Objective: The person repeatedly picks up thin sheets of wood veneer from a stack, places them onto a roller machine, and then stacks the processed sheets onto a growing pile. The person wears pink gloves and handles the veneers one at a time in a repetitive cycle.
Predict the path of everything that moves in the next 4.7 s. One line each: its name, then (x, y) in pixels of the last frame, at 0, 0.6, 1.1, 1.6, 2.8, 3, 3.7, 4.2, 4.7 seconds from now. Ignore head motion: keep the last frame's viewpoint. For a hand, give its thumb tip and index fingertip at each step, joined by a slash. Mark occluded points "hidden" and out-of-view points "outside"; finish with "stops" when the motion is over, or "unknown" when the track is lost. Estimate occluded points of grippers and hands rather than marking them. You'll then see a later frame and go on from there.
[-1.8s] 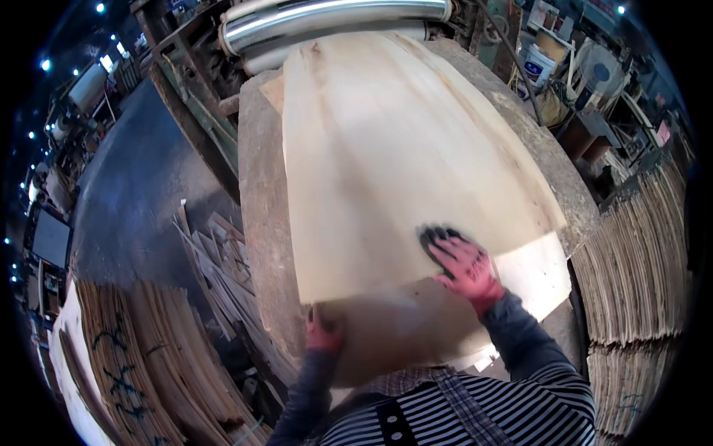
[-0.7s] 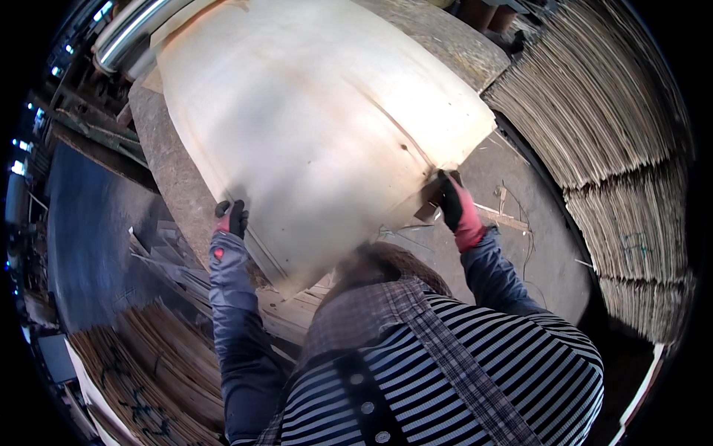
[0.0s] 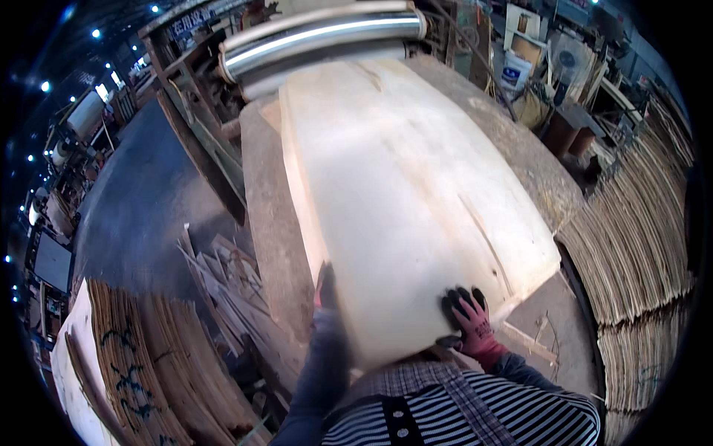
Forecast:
pale veneer sheet with a brown streak: (401, 195) (402, 192) (422, 193) (428, 180) (356, 278) stops
left hand: (330, 270)/(337, 259) (341, 269)/(339, 260) (340, 263)/(334, 262) (317, 263)/(312, 264) unknown
right hand: (446, 344)/(449, 310) (448, 340)/(442, 310) (429, 336)/(435, 303) (469, 335)/(479, 304) outside outside outside unknown

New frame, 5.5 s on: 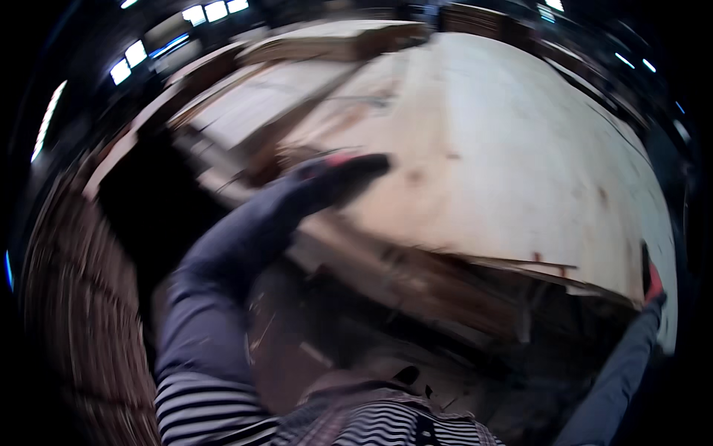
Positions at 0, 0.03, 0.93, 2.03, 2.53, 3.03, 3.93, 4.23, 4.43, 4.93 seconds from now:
bundle of veneer sheets: (501, 156) (502, 156) (380, 402) (506, 263) (517, 283) (511, 415) hidden hidden outside hidden
left hand: (364, 165)/(353, 185) (375, 166)/(360, 190) (226, 333)/(234, 315) (274, 260)/(275, 239) (326, 246)/(329, 226) (387, 269)/(395, 248) outside/(534, 437) (453, 425)/(467, 419) outside outside/(443, 441)
right hand: (642, 257)/(643, 248) (642, 257)/(643, 249) outside (562, 372)/(573, 372) (549, 408)/(559, 408) outside unknown

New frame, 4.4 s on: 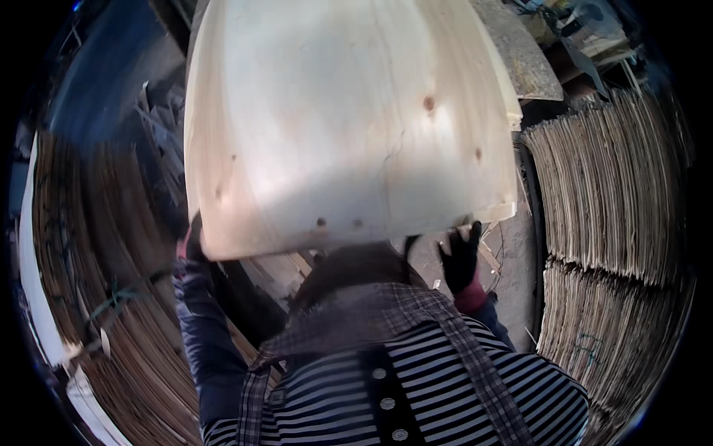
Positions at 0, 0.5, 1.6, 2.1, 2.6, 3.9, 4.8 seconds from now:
bundle of veneer sheets: (345, 111) (352, 61) (358, 27) (344, 37) stops
whitish split veneer sheet: hidden hidden outside (365, 2) (318, 23) (337, 13) (334, 9)
knotted veneer strip: hidden hidden (452, 33) (452, 33) (452, 33) outside outside
left hand: (206, 220)/(207, 210) (219, 230)/(210, 226) (326, 112)/(285, 87) (361, 61)/(366, 55) (226, 146)/(230, 139) (249, 107)/(254, 105) (249, 116)/(251, 112)
right hand: (465, 239)/(470, 222) (508, 194)/(489, 174) (440, 127)/(472, 97) (426, 129)/(457, 88) (456, 139)/(482, 103) (580, 22)/(594, 25) outside

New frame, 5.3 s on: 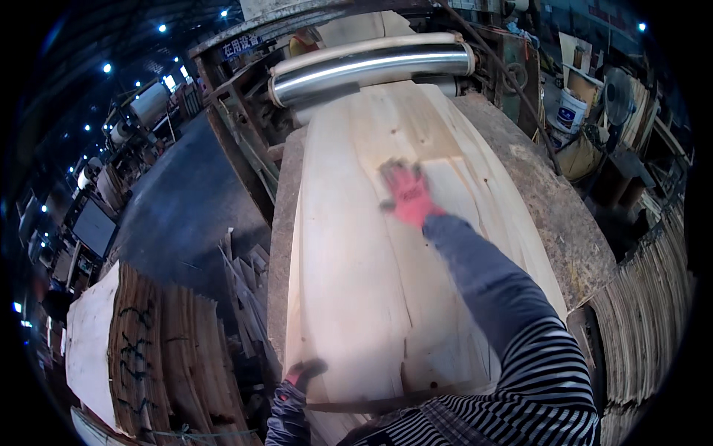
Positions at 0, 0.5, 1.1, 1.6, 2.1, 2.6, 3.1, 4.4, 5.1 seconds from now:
whitish split veneer sheet: (373, 256) (350, 277) (337, 170) (351, 139) hidden hidden hidden hidden hidden
two-tone veneer sheet: hidden (290, 319) (290, 319) (290, 319) (326, 289) (340, 301) (329, 293) (353, 153) hidden
left hand: (318, 366)/(321, 361) (349, 389)/(357, 367) (307, 364)/(297, 339) (329, 388)/(288, 363) (292, 369)/(287, 352) (314, 375)/(295, 350) (281, 363)/(270, 338) (309, 364)/(308, 351) (312, 355)/(326, 354)
right hand: (391, 208)/(393, 174) (446, 422)/(447, 394) (372, 234)/(345, 209) (353, 210)/(351, 178) (458, 357)/(486, 320) (370, 411)/(381, 370) (375, 405)/(363, 373) (387, 232)/(392, 196) (515, 434)/(533, 427)

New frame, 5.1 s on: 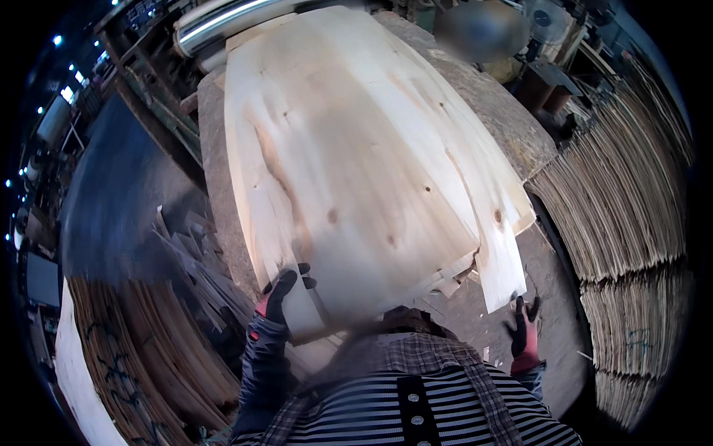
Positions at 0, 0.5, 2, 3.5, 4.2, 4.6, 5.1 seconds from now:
narrow pale veneer strip: (474, 173) (448, 79) hidden hidden hidden hidden hidden
cracked veneer sheet with knots: (334, 184) (338, 161) (316, 190) hidden hidden hidden hidden
veneer sheet with two brown knots: hidden hidden (440, 142) (399, 156) (410, 147) (404, 119) (340, 41)
left hand: (291, 274)/(304, 271) (294, 279)/(303, 274) (253, 301)/(274, 286) (359, 235)/(364, 229) (388, 240)/(388, 225) (384, 246)/(389, 212) (361, 323)/(408, 264)
right hand: (521, 299)/(533, 291) (523, 129)/(521, 120) (453, 308)/(445, 284) (417, 265)/(429, 223) (479, 218)/(503, 198) (518, 229)/(537, 200) (403, 51)/(406, 34)

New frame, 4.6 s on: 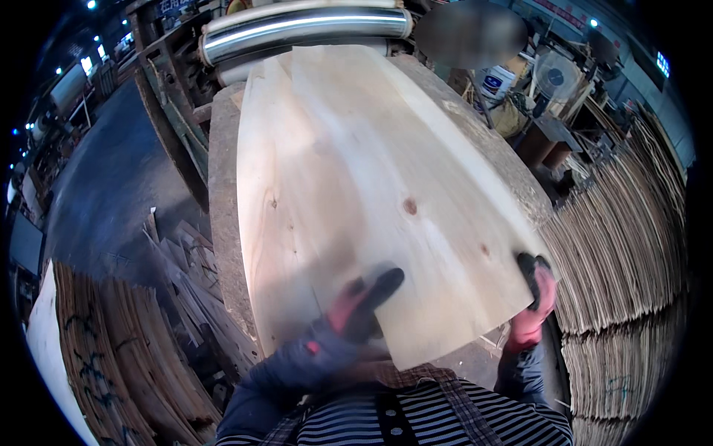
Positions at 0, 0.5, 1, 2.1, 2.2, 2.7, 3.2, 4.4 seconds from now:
veneer sheet with two brown knots: (418, 184) (358, 84) hidden hidden hidden hidden hidden hidden
plain veneer strip: hidden (403, 205) (403, 205) (317, 130) (312, 112) hidden hidden hidden
plain pale veneer sheet: hidden hidden hidden (349, 221) (349, 221) (349, 221) (351, 244) (309, 82)
left hand: (388, 307)/(397, 276) (397, 396)/(432, 346) (301, 324)/(318, 303) (314, 298)/(313, 281) (322, 307)/(313, 287) (347, 313)/(326, 287) (325, 271)/(325, 272) (304, 305)/(290, 290)
right hand: (509, 292)/(530, 267) (419, 106)/(425, 88) (472, 225)/(491, 201) (399, 189)/(389, 159) (371, 160)/(365, 136) (403, 252)/(407, 209) (389, 363)/(401, 317) (326, 220)/(328, 181)

